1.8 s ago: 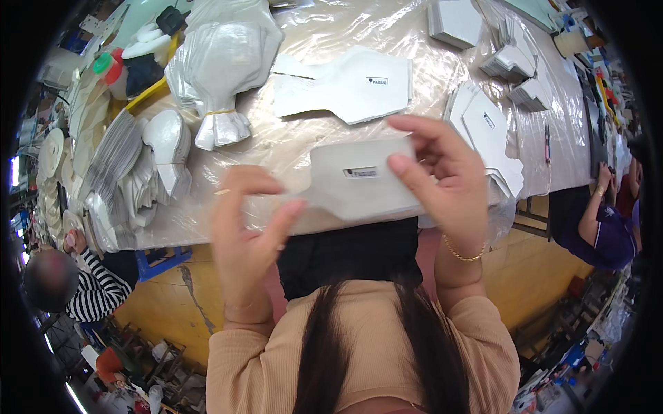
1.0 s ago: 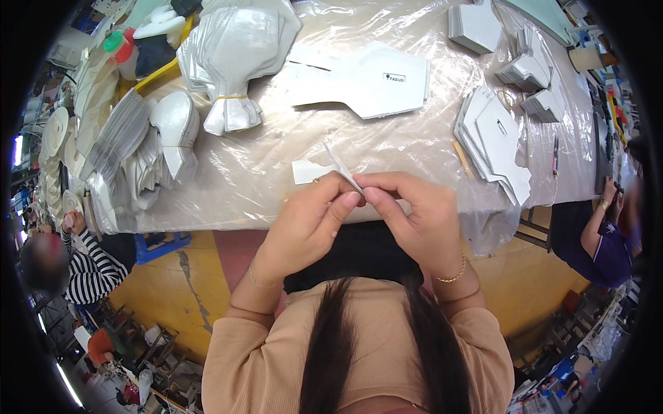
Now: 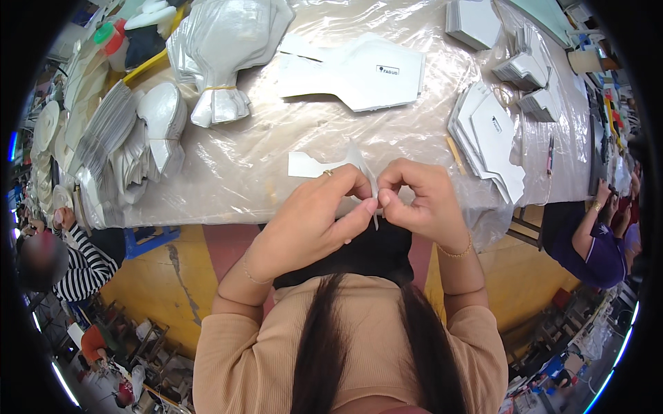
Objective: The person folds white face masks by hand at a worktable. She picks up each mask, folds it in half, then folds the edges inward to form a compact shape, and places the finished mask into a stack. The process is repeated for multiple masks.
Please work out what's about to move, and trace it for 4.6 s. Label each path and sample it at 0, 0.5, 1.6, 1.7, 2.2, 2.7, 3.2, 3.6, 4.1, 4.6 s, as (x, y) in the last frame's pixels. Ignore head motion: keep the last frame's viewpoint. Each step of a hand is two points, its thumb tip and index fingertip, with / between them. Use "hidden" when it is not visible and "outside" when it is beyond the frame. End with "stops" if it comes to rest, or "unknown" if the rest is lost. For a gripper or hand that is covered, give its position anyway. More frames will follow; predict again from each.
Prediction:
white slotted panel with pale blue back: (358, 168) (346, 166) (370, 170) (369, 178) (366, 211) (324, 211) (235, 206) (181, 232) (160, 201) (227, 176)
thin white fabric lining with FAGUO label: hidden hidden (391, 188) (387, 198) (389, 209) (395, 204) (409, 182) (428, 188) (486, 164) (485, 161)
left hand: (371, 206)/(362, 198) (354, 199)/(346, 194) (383, 207)/(368, 201) (390, 226)/(366, 209) (376, 238)/(365, 229) (291, 221)/(305, 201) (181, 223)/(197, 180) (128, 251)/(132, 214) (116, 238)/(112, 207) (187, 189)/(186, 190)
right hand: (380, 195)/(383, 191) (361, 196)/(364, 192) (369, 209)/(387, 199) (368, 216)/(386, 206) (373, 222)/(389, 218) (427, 204)/(422, 198) (463, 176)/(461, 178) (480, 184)/(486, 180) (528, 169)/(523, 142) (517, 164)/(515, 152)

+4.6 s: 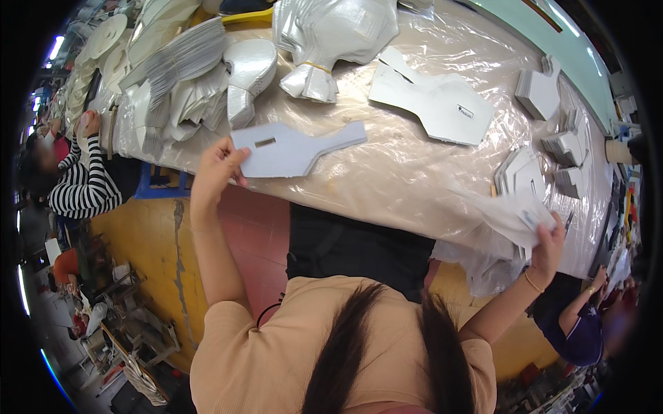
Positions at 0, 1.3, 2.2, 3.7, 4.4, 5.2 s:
white slotted panel with pale blue back: (285, 151) (300, 152) stops
thin white fabric lining with FAGUO label: (513, 215) (552, 224) (450, 216) (452, 230) (425, 246) (432, 240)
left hand: (243, 148)/(241, 149) (398, 241)/(399, 225) (410, 220)/(408, 208) (417, 222)/(443, 224) (397, 252)/(415, 256) (397, 234)/(428, 236)
right hand: (539, 225)/(540, 215) (558, 234)/(562, 222) (475, 217)/(488, 209) (493, 264)/(500, 234) (445, 212)/(452, 210) (451, 216)/(472, 219)

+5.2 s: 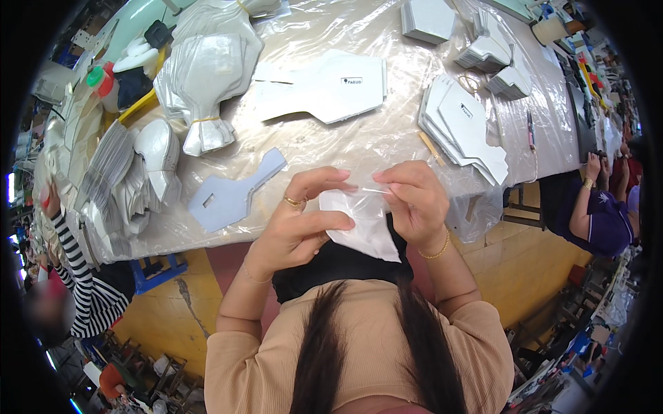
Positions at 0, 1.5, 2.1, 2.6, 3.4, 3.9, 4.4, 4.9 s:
thin white fabric lining with FAGUO label: (363, 223) (374, 203) (365, 212) (357, 214) (350, 180) (350, 171) stops
left hand: (333, 231)/(353, 223) (329, 205)/(322, 175) (332, 208)/(334, 180) (343, 201)/(322, 159) (293, 205)/(290, 177) (289, 205)/(282, 177) (284, 201)/(277, 184) (297, 211)/(291, 187)
right hand: (375, 190)/(392, 184) (455, 218)/(456, 213) (415, 194)/(393, 181) (378, 193)/(374, 189) (376, 156)/(383, 148) (331, 207)/(322, 191) (317, 212)/(306, 201) (311, 207)/(309, 201)

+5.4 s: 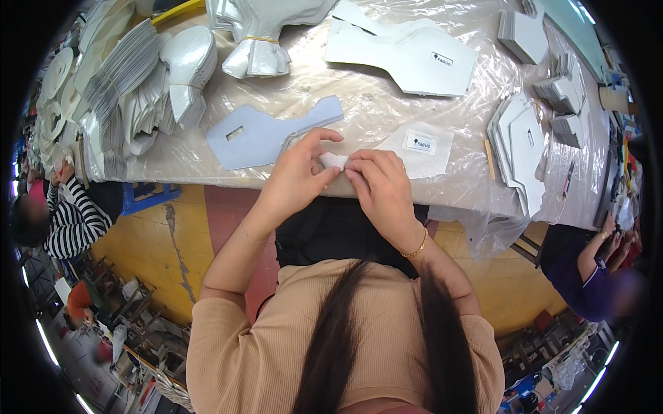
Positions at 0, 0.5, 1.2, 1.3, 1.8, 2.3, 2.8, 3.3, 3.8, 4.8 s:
thin white fabric lining with FAGUO label: (414, 150) (415, 150) (415, 150) (415, 150) (415, 151) (415, 150) (403, 149) (394, 148) stops
left hand: (335, 171)/(338, 141) (334, 171)/(339, 138) (328, 175)/(328, 142) (330, 173)/(328, 140) (329, 174)/(329, 142) (326, 175)/(323, 144) (314, 167)/(308, 144) (278, 158)/(274, 142) (284, 159)/(277, 142) (285, 159)/(279, 143)
right hand: (351, 174)/(353, 168) (355, 175)/(359, 169) (345, 179)/(348, 175) (343, 180)/(346, 175) (342, 181)/(346, 176) (348, 184)/(353, 178) (388, 168)/(389, 165) (298, 143)/(297, 137) (296, 143)/(295, 137) (338, 81)/(340, 87)

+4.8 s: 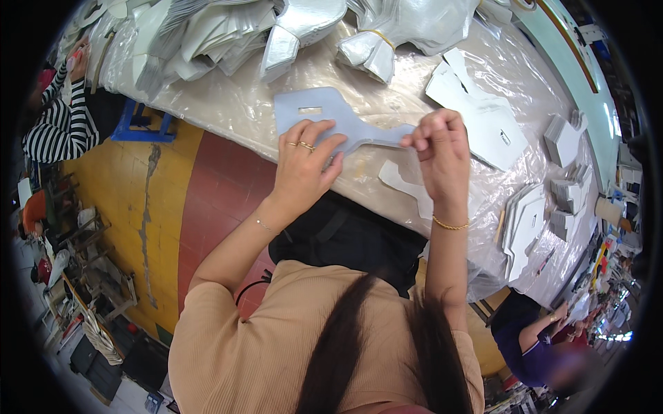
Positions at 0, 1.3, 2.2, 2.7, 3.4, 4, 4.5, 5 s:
white slotted panel with pale blue back: (334, 117) (343, 104) (449, 220) (442, 200) stops
left hand: (336, 157)/(341, 139) (336, 133)/(338, 103) (399, 188)/(403, 176) (392, 175)/(390, 164) (389, 180)/(385, 168) stops
right hand: (434, 118)/(431, 123) (452, 250)/(464, 226) (473, 233)/(471, 222) (467, 210)/(465, 211) (463, 207)/(464, 208) stops

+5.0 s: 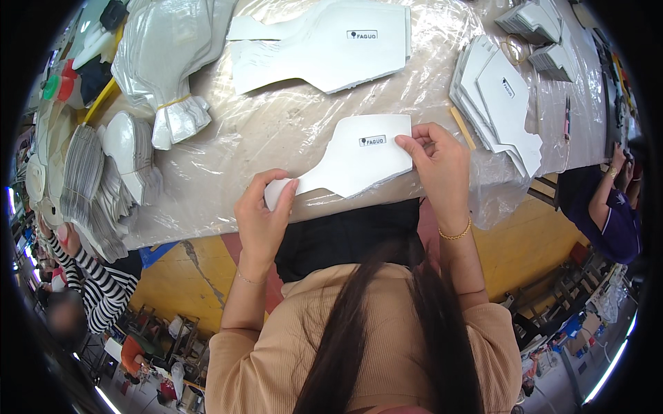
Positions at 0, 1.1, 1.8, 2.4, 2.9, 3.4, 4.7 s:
white slotted panel with pale blue back: (354, 158) hidden (355, 157) (338, 162) (348, 151) (339, 157) (340, 165)

